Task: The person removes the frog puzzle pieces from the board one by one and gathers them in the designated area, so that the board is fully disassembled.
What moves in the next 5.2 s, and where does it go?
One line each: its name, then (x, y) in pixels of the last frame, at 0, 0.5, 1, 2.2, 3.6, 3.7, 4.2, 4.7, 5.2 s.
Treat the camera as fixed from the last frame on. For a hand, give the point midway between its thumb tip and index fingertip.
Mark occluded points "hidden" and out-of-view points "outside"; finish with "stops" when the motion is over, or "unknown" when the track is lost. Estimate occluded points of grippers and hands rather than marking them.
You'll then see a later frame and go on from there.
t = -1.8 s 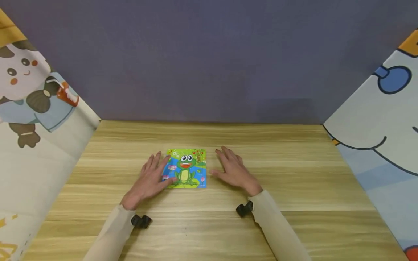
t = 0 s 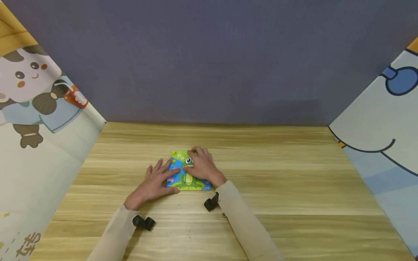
frog puzzle board: (190, 171) (197, 174) (200, 175) stops
green and blue puzzle piece: (180, 158) (180, 158) (180, 158) (189, 158) (193, 156) (191, 156) (191, 156) (196, 154) (210, 153)
left hand: (180, 181) (187, 185) unknown
right hand: (186, 160) (191, 163) (191, 165) (185, 163) (189, 159) (188, 159) (189, 157) (198, 154) (213, 150)

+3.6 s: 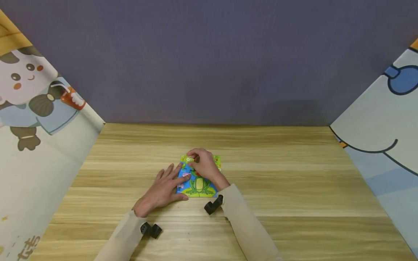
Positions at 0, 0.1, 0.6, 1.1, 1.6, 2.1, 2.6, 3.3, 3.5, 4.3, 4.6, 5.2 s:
green and blue puzzle piece: (191, 161) (189, 161) (188, 161) (194, 157) (209, 155) (222, 154) (234, 153) (248, 152) (251, 151) stops
right hand: (188, 160) (187, 161) (188, 159) (198, 155) (212, 151) (226, 149) (239, 147) (254, 146) (257, 146) stops

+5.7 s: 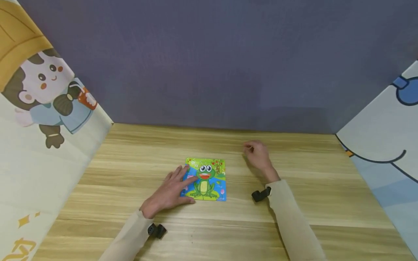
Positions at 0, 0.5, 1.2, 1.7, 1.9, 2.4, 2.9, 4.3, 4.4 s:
frog eyes puzzle piece: (206, 167) (206, 167) (201, 172) (200, 172) (201, 172) (202, 169) (201, 172) (234, 162) (239, 162)
right hand: (245, 147) (209, 165) (194, 174) (194, 175) (194, 175) (197, 169) (202, 168) (240, 155) (244, 155)

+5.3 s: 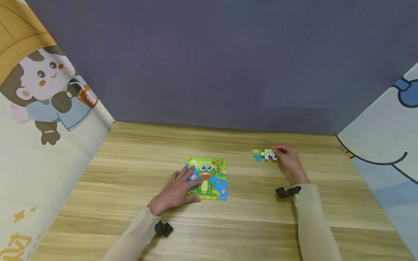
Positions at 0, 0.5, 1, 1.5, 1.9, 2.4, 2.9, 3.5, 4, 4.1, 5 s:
frog puzzle board: (205, 179) (205, 179) (205, 179) (205, 179) (212, 171) (211, 175) (211, 174) (208, 174) (208, 174) (208, 174) hidden
frog eyes puzzle piece: (270, 154) (276, 156) (275, 156) (274, 155) (281, 145) stops
right hand: (276, 148) (279, 150) (278, 149) (278, 149) (277, 134) (256, 142) (232, 152) (216, 164) (213, 169) (213, 170) (214, 166)

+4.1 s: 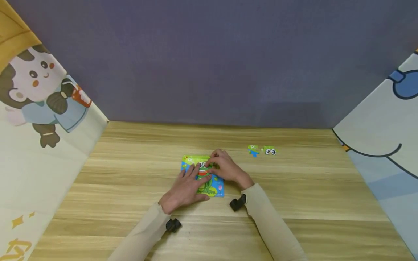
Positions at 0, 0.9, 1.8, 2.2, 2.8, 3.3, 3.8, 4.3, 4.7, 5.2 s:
green puzzle piece with red flowers: (214, 165) (216, 164) (215, 164) (216, 163) (216, 162) (217, 163) (228, 157) (247, 154) (262, 152) (275, 149)
right hand: (207, 171) (209, 166) (210, 170) (210, 165) (215, 162) (219, 158) (232, 152) (251, 149) (268, 146) (281, 142)

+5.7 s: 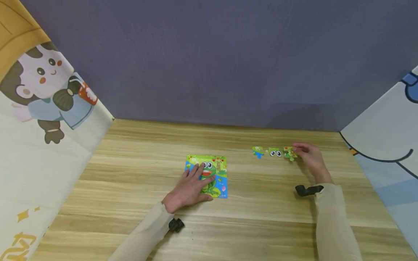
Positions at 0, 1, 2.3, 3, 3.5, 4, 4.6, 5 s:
green puzzle piece with red flowers: (290, 153) (293, 162) (291, 156) stops
right hand: (297, 147) (299, 156) (263, 144) (217, 160) (196, 172) (195, 176) (189, 177) (189, 177)

